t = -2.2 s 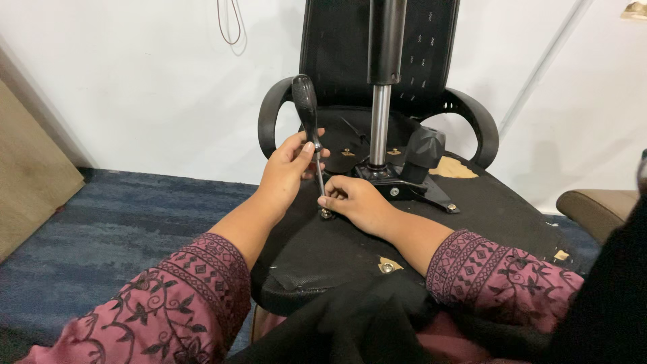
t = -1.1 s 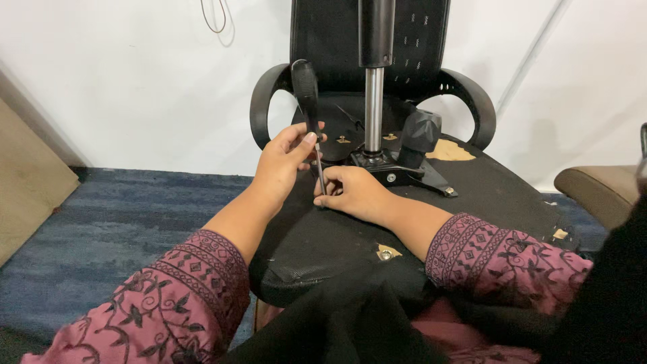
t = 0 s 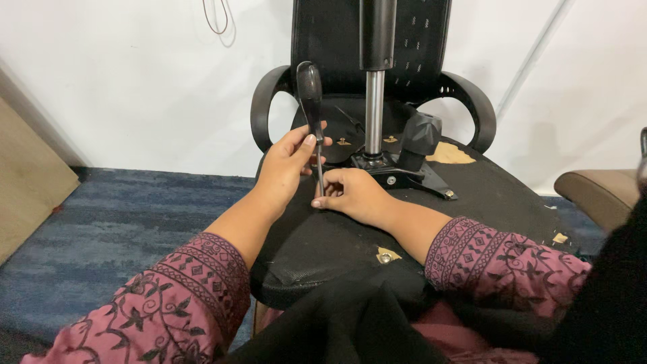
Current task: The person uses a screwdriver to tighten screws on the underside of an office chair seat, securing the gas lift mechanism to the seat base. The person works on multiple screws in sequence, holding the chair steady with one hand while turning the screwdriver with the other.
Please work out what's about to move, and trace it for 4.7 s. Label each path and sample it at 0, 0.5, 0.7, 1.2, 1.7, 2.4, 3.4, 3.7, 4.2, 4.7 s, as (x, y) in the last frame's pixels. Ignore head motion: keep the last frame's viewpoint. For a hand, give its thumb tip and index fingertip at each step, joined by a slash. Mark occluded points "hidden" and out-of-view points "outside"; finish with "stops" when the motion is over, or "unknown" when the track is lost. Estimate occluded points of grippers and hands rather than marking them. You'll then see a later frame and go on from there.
black-handled screwdriver: (315, 131) (313, 133) (317, 133) (319, 132) (310, 132) (315, 130) (314, 131) (313, 131) (314, 133) (291, 129)
left hand: (311, 138)/(323, 127) (327, 146)/(311, 140) (308, 133)/(312, 139) (327, 142)/(316, 137) (316, 137)/(312, 132) (320, 138)/(317, 131) (329, 143)/(311, 130) (311, 134)/(319, 121) (334, 145)/(317, 138) (303, 129)/(300, 122)
right hand: (315, 206)/(322, 202) (318, 186)/(323, 181) (319, 184)/(324, 183) (320, 193)/(324, 188) (317, 200)/(319, 194) (317, 201)/(317, 195) (319, 206)/(317, 197) (319, 205)/(318, 198) (321, 204)/(316, 199) (327, 206)/(311, 185)

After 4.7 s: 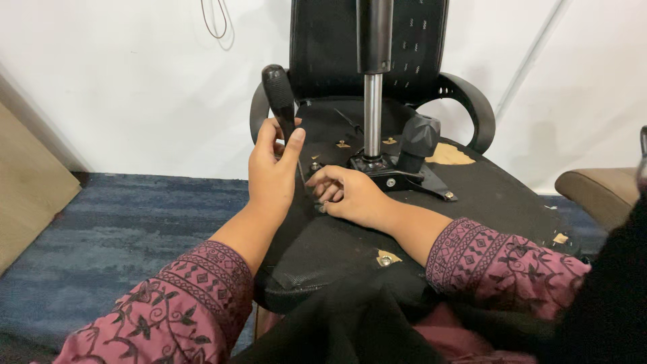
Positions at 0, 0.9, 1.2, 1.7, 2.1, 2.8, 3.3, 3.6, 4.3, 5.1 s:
black-handled screwdriver: (289, 131) (302, 137) (301, 137) (294, 134) (287, 132) (286, 132) (294, 139) (302, 142) (313, 143) (320, 143)
left hand: (302, 132)/(299, 125) (313, 138)/(310, 132) (313, 139)/(310, 132) (305, 136)/(303, 129) (297, 133)/(295, 127) (297, 131)/(295, 127) (305, 134)/(305, 132) (311, 142)/(311, 136) (308, 141)/(317, 131) (317, 148)/(315, 134)
right hand: (326, 208)/(311, 187) (322, 208)/(320, 203) (323, 208)/(316, 204) (325, 208)/(319, 206) (328, 205)/(318, 204) (324, 216)/(315, 213) (365, 198)/(359, 192) (361, 194)/(358, 189) (313, 170)/(316, 166) (316, 175)/(315, 179)

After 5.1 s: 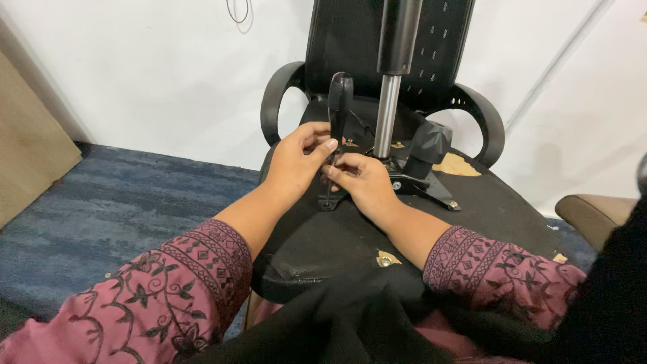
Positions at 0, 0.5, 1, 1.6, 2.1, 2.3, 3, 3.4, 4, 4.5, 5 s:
left hand: (332, 143)/(332, 129) (342, 148)/(334, 135) (342, 152)/(332, 133) (333, 141)/(336, 133) (335, 142)/(337, 133) (334, 140)/(338, 131) (337, 137)/(340, 127) (336, 133)/(331, 125) (334, 131)/(338, 126) (337, 139)/(339, 133) (341, 142)/(344, 131)
right hand: (328, 170)/(326, 174) (333, 170)/(329, 161) (333, 165)/(329, 160) (332, 163)/(332, 164) (335, 161)/(330, 163) (336, 160)/(331, 162) (339, 155)/(335, 154) (335, 146)/(342, 122) (343, 144)/(328, 137) (348, 142)/(337, 137) (351, 142)/(338, 135)

